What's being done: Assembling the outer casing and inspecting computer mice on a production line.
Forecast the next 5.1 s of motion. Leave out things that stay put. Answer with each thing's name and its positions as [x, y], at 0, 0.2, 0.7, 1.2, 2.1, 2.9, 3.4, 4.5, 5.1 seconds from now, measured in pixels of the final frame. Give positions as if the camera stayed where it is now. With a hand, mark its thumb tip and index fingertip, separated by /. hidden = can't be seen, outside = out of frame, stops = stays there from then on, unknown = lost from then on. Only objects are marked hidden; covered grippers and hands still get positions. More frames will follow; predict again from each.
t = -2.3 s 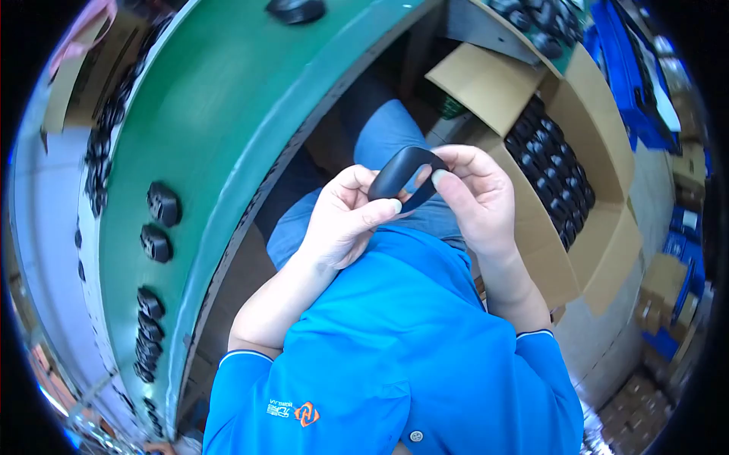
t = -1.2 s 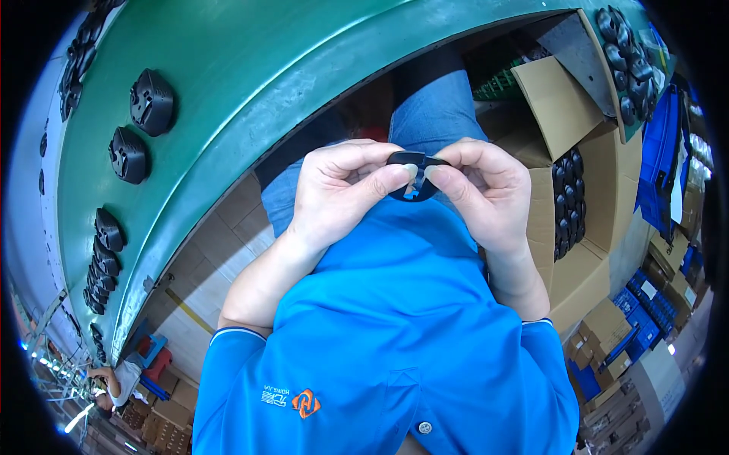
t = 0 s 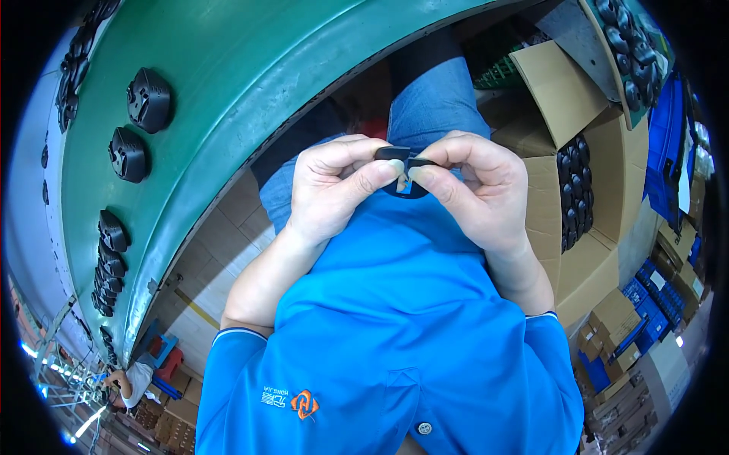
black mouse top cover: [406, 171] [406, 171] [406, 175] [404, 174] [323, 107] [317, 41] [293, 4] [202, 7] [175, 29]
black mouse body: [148, 100] [148, 100] [148, 100] [148, 100] [148, 100] [167, 68] [208, 51] [184, 22] [170, 41]
left hand: [390, 175]/[400, 157] [393, 177]/[403, 159] [394, 179]/[401, 158] [392, 178]/[401, 157] [318, 139]/[318, 115] [204, 67]/[147, 57] [252, 31]/[192, 13] [153, 43]/outside [138, 64]/outside
right hand: [423, 174]/[418, 163] [427, 168]/[421, 156] [426, 174]/[423, 162] [426, 175]/[423, 161] [348, 168]/[358, 73] [327, 92]/[320, 9] [320, 62]/outside [264, 64]/outside [254, 83]/outside

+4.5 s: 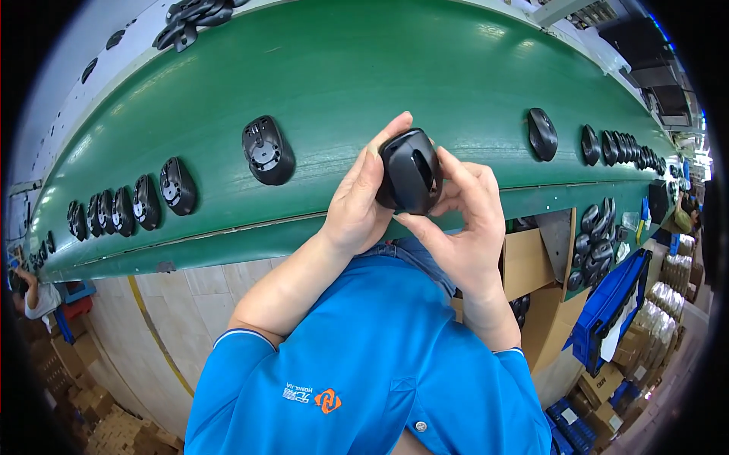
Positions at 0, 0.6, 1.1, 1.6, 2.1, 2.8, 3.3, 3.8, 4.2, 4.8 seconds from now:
black mouse top cover: [413, 171] [396, 171] [394, 172] [378, 173] [376, 168] [411, 142] [433, 134] stops
black mouse body: [404, 175] [392, 178] [390, 178] [375, 183] [376, 173] [406, 146] [431, 138] stops
black mouse body: [268, 150] [268, 150] [268, 150] [268, 150] [268, 150] [268, 150] [268, 150] [312, 139] [336, 152] [299, 169]
black mouse top cover: [575, 280] [575, 280] [575, 280] [575, 280] [575, 280] [575, 280] [571, 281] [572, 292] [549, 221] [386, 171]
left hand: [365, 146]/[402, 118] [358, 160]/[391, 124] [372, 149]/[396, 130] [369, 151]/[387, 133] [379, 184]/[375, 118] [386, 137]/[378, 106] [377, 121]/[371, 82] [335, 146]/[310, 106] [339, 133]/[331, 109] [265, 156]/[276, 128]
right hand: [406, 217]/[440, 150] [392, 219]/[420, 154] [389, 217]/[411, 159] [384, 221]/[391, 169] [392, 213]/[405, 168] [413, 179]/[428, 157] [561, 274]/[577, 276] [570, 290]/[579, 288] [557, 247]/[565, 239] [416, 196]/[397, 175]

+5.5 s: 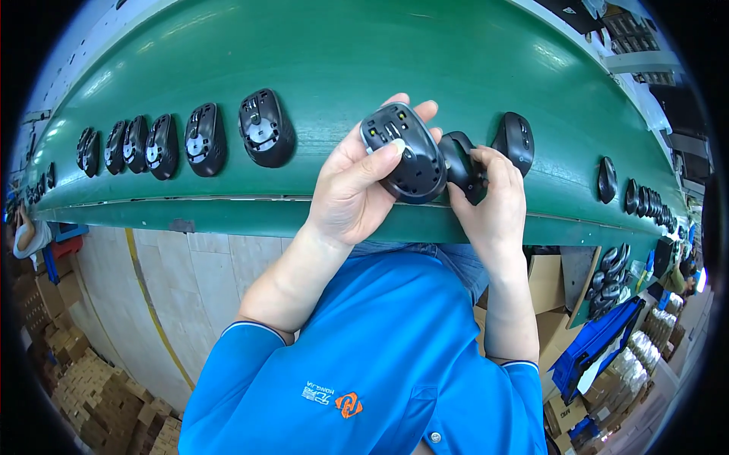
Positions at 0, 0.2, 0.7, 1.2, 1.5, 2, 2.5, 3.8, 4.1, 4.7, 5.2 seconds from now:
black mouse body: [403, 152] [391, 153] [409, 159] [422, 171] [431, 172] [414, 186] [376, 226] [72, 239] [63, 224] [51, 204] [90, 83]
black mouse top cover: [460, 163] [463, 157] [415, 158] [414, 166] [417, 168] [482, 157] [466, 159] [442, 161] [450, 154] stops
left hand: [394, 142]/[396, 95] [379, 131]/[394, 94] [345, 121]/[411, 94] [349, 132]/[414, 108] [368, 132]/[417, 111] [435, 184]/[424, 123] [401, 214]/[393, 147] [78, 220]/[75, 203] [64, 216]/[64, 202] [55, 191]/[56, 186] [128, 41]/[122, 42]
right hand: [460, 188]/[478, 157] [461, 187]/[483, 150] [417, 204]/[446, 145] [408, 218]/[436, 156] [405, 221]/[438, 158] [477, 191]/[490, 145] [464, 191]/[474, 152] [445, 195]/[456, 156] [448, 186]/[462, 149] [447, 184]/[464, 151] [447, 193]/[460, 157]

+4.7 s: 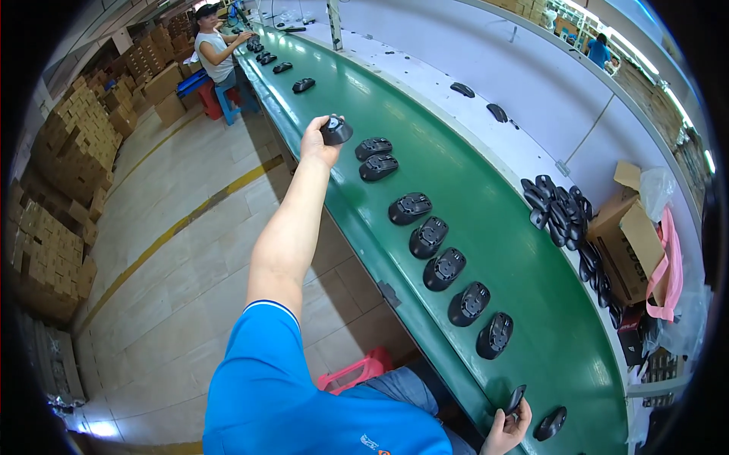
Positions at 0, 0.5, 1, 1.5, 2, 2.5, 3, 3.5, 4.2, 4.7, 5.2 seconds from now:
black mouse body: [335, 131] [466, 172] [495, 214] [368, 78] [368, 78] [368, 78] [368, 78] [368, 78] hidden hidden hidden
black mouse top cover: [516, 399] [513, 402] [512, 405] [512, 404] [508, 417] [520, 407] [521, 408] [519, 405] [532, 403] stops
black mouse body: [494, 336] [494, 336] [494, 336] [494, 336] [494, 336] [494, 336] [520, 361] [525, 373] [528, 377] [525, 377] [525, 382]
left hand: [325, 117]/[327, 116] [470, 161]/[460, 146] [496, 238]/[501, 213] [351, 115]/[345, 104] [407, 169]/[420, 163] [499, 357]/[513, 315] [500, 377]/[530, 341] [518, 380]/[528, 343] [527, 376]/[533, 351] [524, 384]/[534, 356] [524, 367]/[535, 361]
right hand: [501, 412]/[523, 402] [496, 416]/[519, 403] [496, 415]/[520, 406] [497, 412]/[520, 405] [493, 425]/[518, 414] [506, 416]/[530, 406] [507, 420]/[529, 409] [508, 420]/[529, 406] [523, 417]/[539, 403] [521, 419]/[536, 405] [516, 418]/[537, 405]

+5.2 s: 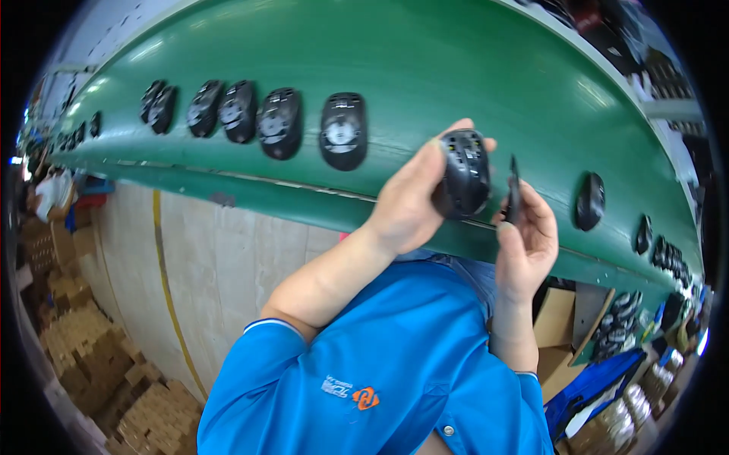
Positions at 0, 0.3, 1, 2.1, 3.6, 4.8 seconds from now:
black mouse top cover: [513, 193] [491, 184] [472, 177] [498, 179] [549, 180] [549, 180]
black mouse body: [462, 173] [459, 175] [465, 182] [491, 182] [546, 182] [546, 182]
black mouse body: [343, 131] [343, 131] [343, 131] [343, 131] [343, 131] [384, 153]
black mouse top cover: hidden hidden hidden hidden [614, 324] [472, 178]
left hand: [441, 149]/[467, 124] [430, 146]/[466, 125] [437, 154]/[468, 129] [508, 209]/[497, 135] [466, 146]/[480, 125] [389, 150]/[365, 107]
right hand: [500, 226]/[526, 186] [473, 223]/[513, 179] [456, 222]/[488, 173] [484, 211]/[490, 194] [608, 332]/[614, 332] [499, 194]/[490, 173]

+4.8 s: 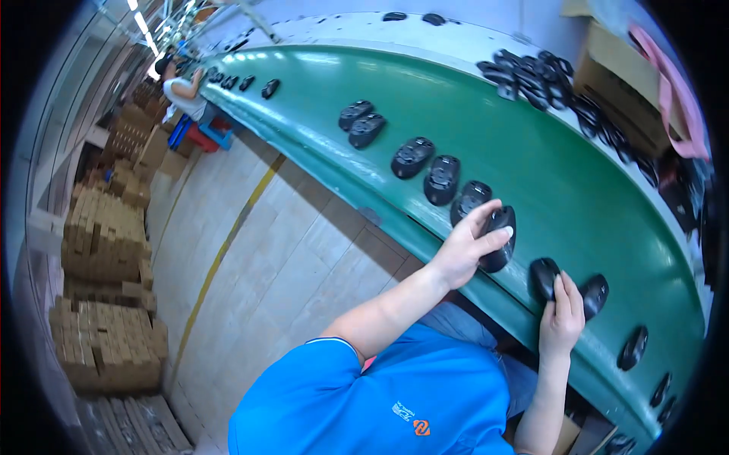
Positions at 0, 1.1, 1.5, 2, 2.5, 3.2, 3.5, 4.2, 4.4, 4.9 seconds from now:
black mouse body: [497, 238] [520, 250] [538, 266] [536, 270] [533, 273] [537, 279] [539, 263] [529, 253] [531, 249] [536, 253]
black mouse top cover: [546, 280] [563, 272] [545, 274] [538, 269] [534, 271] [538, 277] [540, 260] [532, 252] [534, 249] [538, 252]
left hand: [505, 234]/[498, 201] [502, 213]/[534, 210] [526, 234]/[554, 229] [524, 239]/[554, 232] [538, 248]/[552, 238] [546, 296]/[558, 240] [548, 273]/[554, 236] [540, 240]/[544, 223] [546, 231]/[549, 211] [515, 216]/[521, 186]
right hand: [560, 299]/[560, 279] [550, 295]/[573, 273] [539, 301]/[573, 267] [526, 300]/[559, 264] [517, 303]/[550, 271] [536, 307]/[551, 286] [535, 289]/[550, 277] [543, 305]/[569, 292] [596, 363]/[614, 361] [610, 429]/[615, 444]

